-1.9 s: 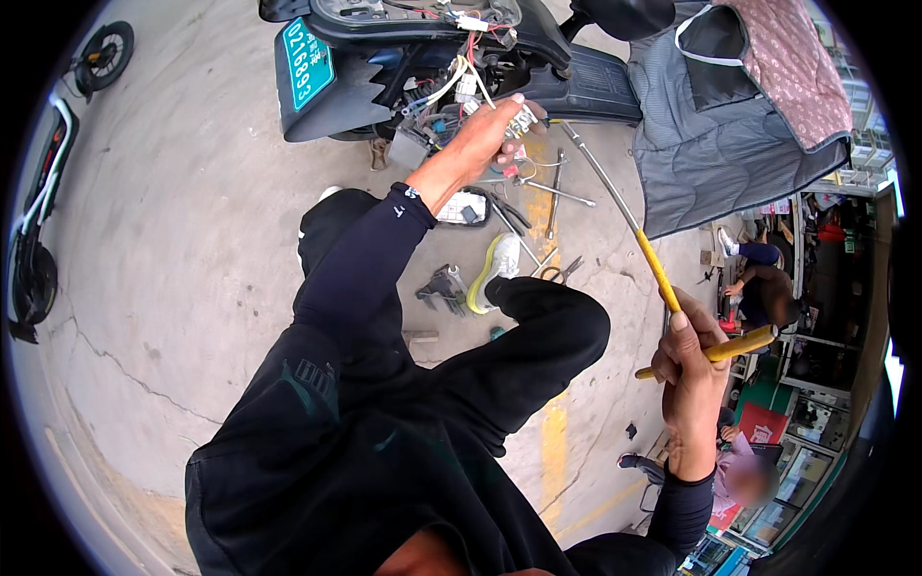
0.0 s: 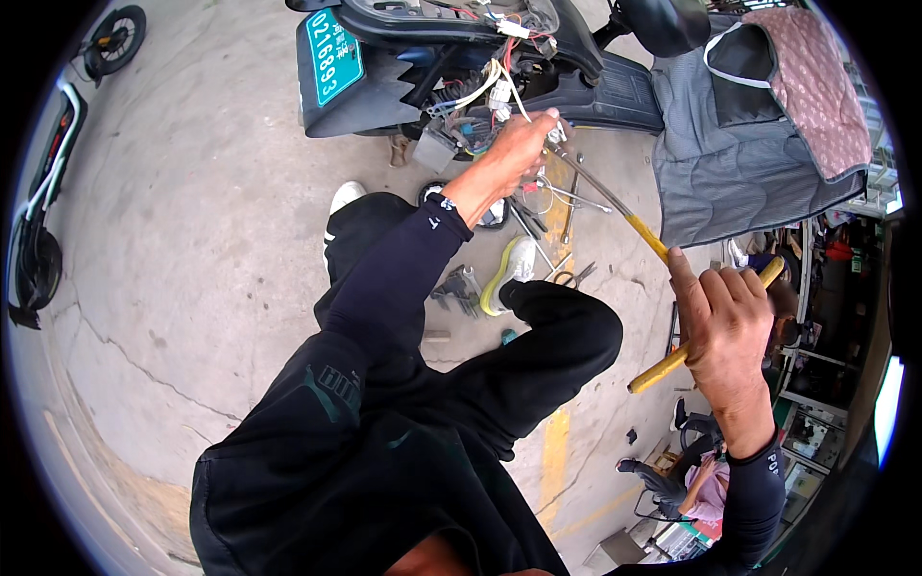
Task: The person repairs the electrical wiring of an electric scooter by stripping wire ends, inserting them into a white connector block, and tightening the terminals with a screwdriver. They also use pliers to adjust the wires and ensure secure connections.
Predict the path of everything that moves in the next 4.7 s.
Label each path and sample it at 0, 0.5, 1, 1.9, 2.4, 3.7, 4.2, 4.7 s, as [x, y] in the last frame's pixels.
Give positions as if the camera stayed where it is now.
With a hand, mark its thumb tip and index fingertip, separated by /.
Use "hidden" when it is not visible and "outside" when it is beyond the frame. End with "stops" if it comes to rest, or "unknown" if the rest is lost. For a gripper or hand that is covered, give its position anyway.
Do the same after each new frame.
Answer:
yellow T-handle socket wrench: [651, 240] [648, 250] [647, 255] [673, 296] hidden hidden hidden hidden
white terminal connector block: [552, 134] [554, 132] [554, 129] [531, 124] [518, 122] [541, 111] [518, 127] hidden
small grey box with red sticker: hidden hidden hidden [542, 165] [542, 165] [559, 161] [571, 184] [557, 184]
blue wire with stripped end: hidden hidden hidden hidden hidden [586, 156] [586, 156] [556, 146]
left hand: [555, 114]/[568, 136] [555, 111]/[571, 131] [556, 109]/[573, 127] [549, 110]/[560, 114] [538, 127]/[532, 117] [550, 108]/[548, 104] [527, 124]/[493, 123] [550, 159]/[539, 149]
right hand: [692, 294]/[683, 246] [670, 294]/[675, 270] [663, 293]/[663, 278] [675, 338]/[680, 322] [493, 380]/[493, 381] [540, 175]/[558, 152] [557, 204]/[581, 189] [556, 203]/[574, 188]

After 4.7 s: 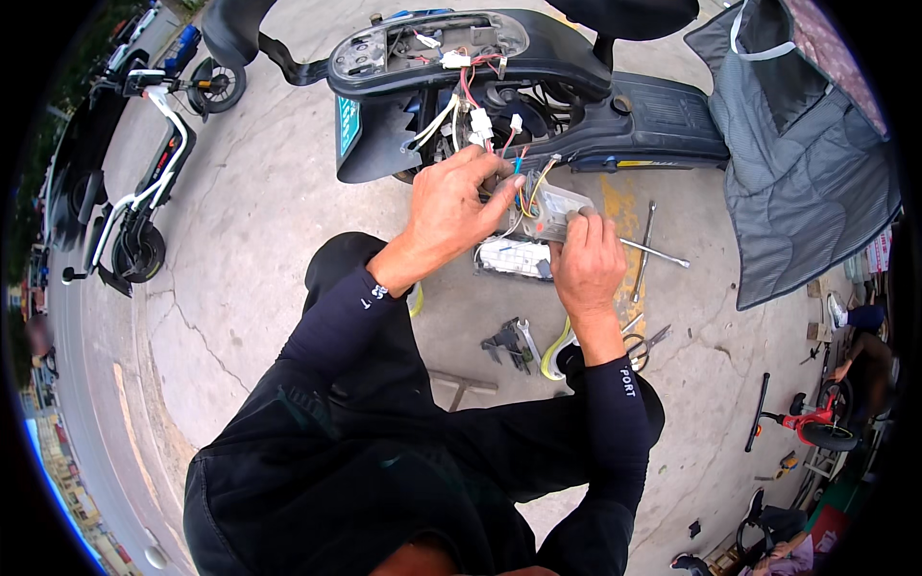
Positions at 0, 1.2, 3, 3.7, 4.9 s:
small grey box with red sticker: [555, 215] [532, 176] hidden hidden hidden
blue wire with stripped end: [519, 166] [564, 209] stops
green wire with stripped end: hidden [566, 221] [568, 230] [547, 229] [571, 227]
left hand: [517, 182]/[504, 172] [556, 222]/[558, 225] [566, 235]/[562, 234] [541, 235]/[538, 231] [564, 223]/[566, 230]
right hand: [566, 240]/[575, 218] [592, 218]/[578, 210] [577, 222]/[573, 219] [503, 354]/[504, 352] [584, 258]/[573, 264]

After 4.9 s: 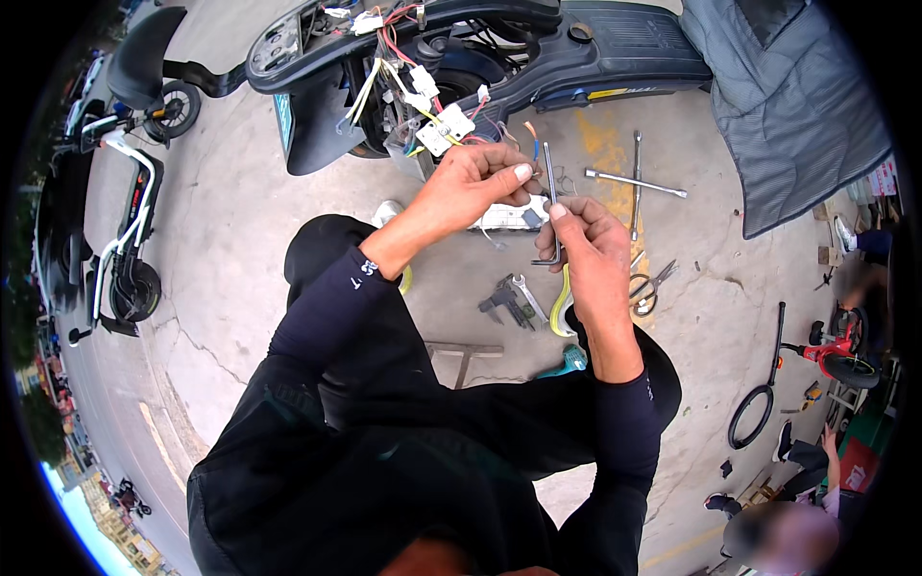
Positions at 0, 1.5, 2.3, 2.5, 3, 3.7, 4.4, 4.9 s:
L-shaped hex key: [553, 204] [519, 220] [515, 222] [515, 227] [515, 227] [511, 229] [515, 215] [532, 211]
green wire with stripped end: [536, 173] [525, 181] [526, 193] [527, 197] [529, 199] [525, 197] [525, 190] [523, 166]
left hand: [526, 171]/[532, 177] [522, 184]/[523, 193] [520, 200]/[521, 196] [518, 203]/[520, 198] [518, 203]/[520, 201] [516, 201]/[517, 203] [515, 190]/[524, 188] [514, 165]/[517, 153]
right hand: [554, 207]/[545, 215] [545, 194]/[536, 174] [549, 208]/[547, 182] [542, 209]/[538, 191] [545, 209]/[549, 200] [542, 203]/[543, 190] [552, 179]/[533, 206] [512, 213]/[511, 212]

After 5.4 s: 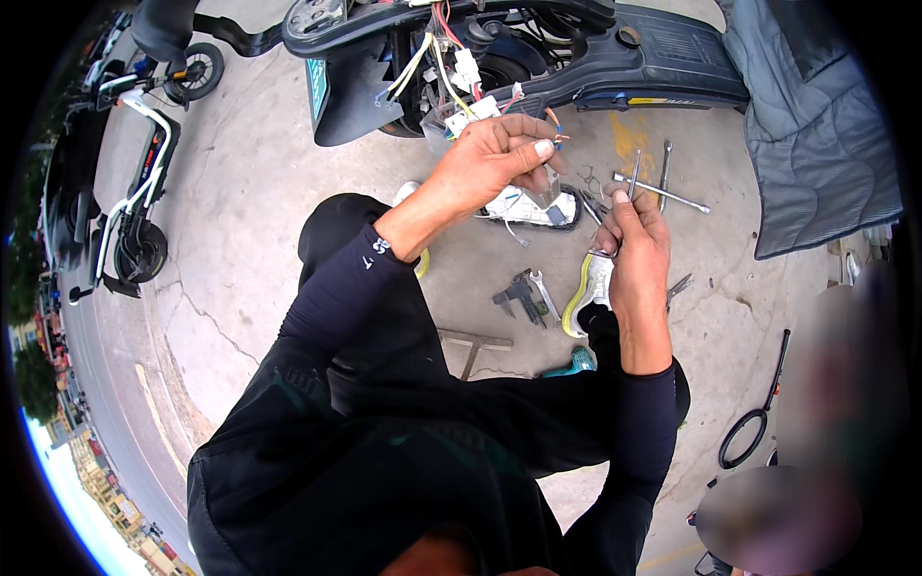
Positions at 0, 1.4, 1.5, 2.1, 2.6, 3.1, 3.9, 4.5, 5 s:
L-shaped hex key: [632, 184] [584, 162] [579, 167] [593, 153] [604, 157] [605, 156] [615, 169] [580, 186] [565, 188]
blue wire with stripped end: [558, 130] hidden hidden [551, 180] [555, 181] [557, 177] [553, 176] [562, 188] hidden
left hand: [552, 145]/[556, 141] [548, 178]/[544, 164] [548, 183]/[546, 170] [548, 194]/[537, 180] [551, 190]/[550, 187] [556, 188]/[560, 180] [552, 187]/[556, 177] [554, 195]/[557, 185] [557, 189]/[560, 192]
right hand: [616, 190]/[605, 191] [551, 170]/[551, 163] [547, 173]/[548, 164] [562, 163]/[560, 168] [570, 165]/[568, 167] [578, 162]/[572, 165] [608, 187]/[598, 175] [585, 200]/[587, 200] [574, 204]/[578, 203]

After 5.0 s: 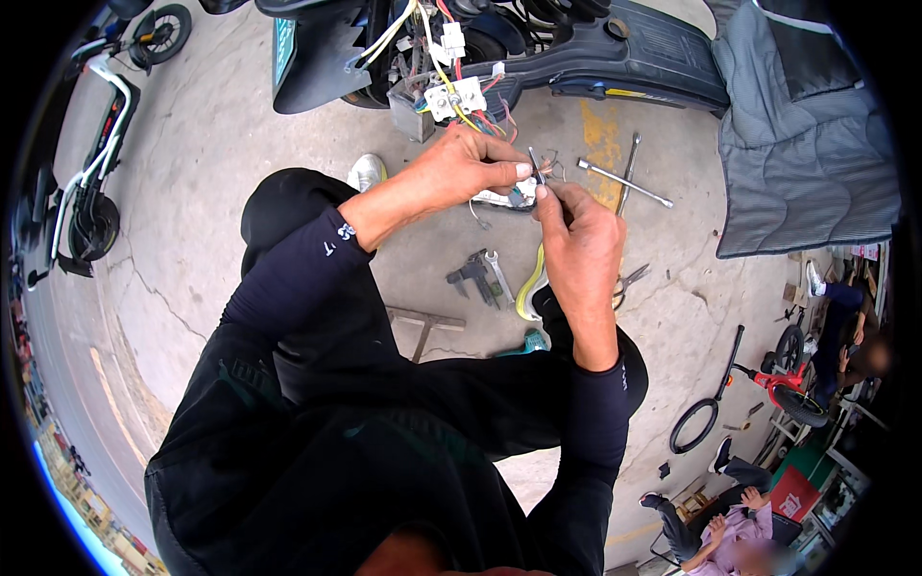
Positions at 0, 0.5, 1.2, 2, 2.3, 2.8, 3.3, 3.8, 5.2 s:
L-shaped hex key: [537, 173] [530, 156] [525, 203] [512, 214] [516, 221] [510, 218] [508, 214] [512, 219] hidden
left hand: [528, 173]/[530, 177] [528, 156]/[532, 164] [534, 151]/[525, 161] [521, 170]/[512, 182] [523, 180]/[522, 183] [515, 176]/[519, 181] [517, 174]/[513, 183] [520, 179]/[519, 184] [531, 130]/[535, 130]
right hand: [546, 190]/[549, 189] [537, 195]/[544, 174] [567, 176]/[566, 145] [560, 186]/[554, 161] [540, 195]/[547, 187] [559, 201]/[542, 175] [550, 181]/[551, 165] [533, 183]/[539, 192] [568, 210]/[578, 201]

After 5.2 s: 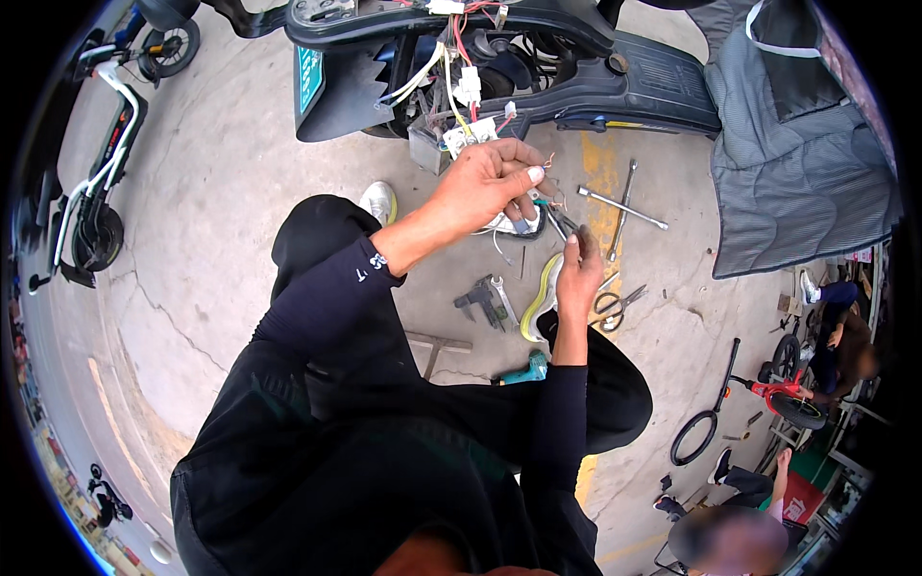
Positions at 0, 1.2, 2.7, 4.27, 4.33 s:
white terminal connector block: [470, 137] hidden [501, 133] [516, 128] [515, 129]
blue wire with stripped end: [546, 166] hidden [510, 147] [528, 139] [527, 140]
green wire with stripped end: [542, 203] [539, 174] [540, 155] hidden hidden
left hand: [545, 171]/[547, 169] [512, 157]/[509, 142] [498, 136]/[504, 111] [516, 115]/[530, 109] [517, 115]/[531, 109]
right hand: [573, 238]/[582, 230] [519, 167]/[515, 155] [514, 152]/[515, 150] [513, 167]/[510, 150] [515, 164]/[513, 149]

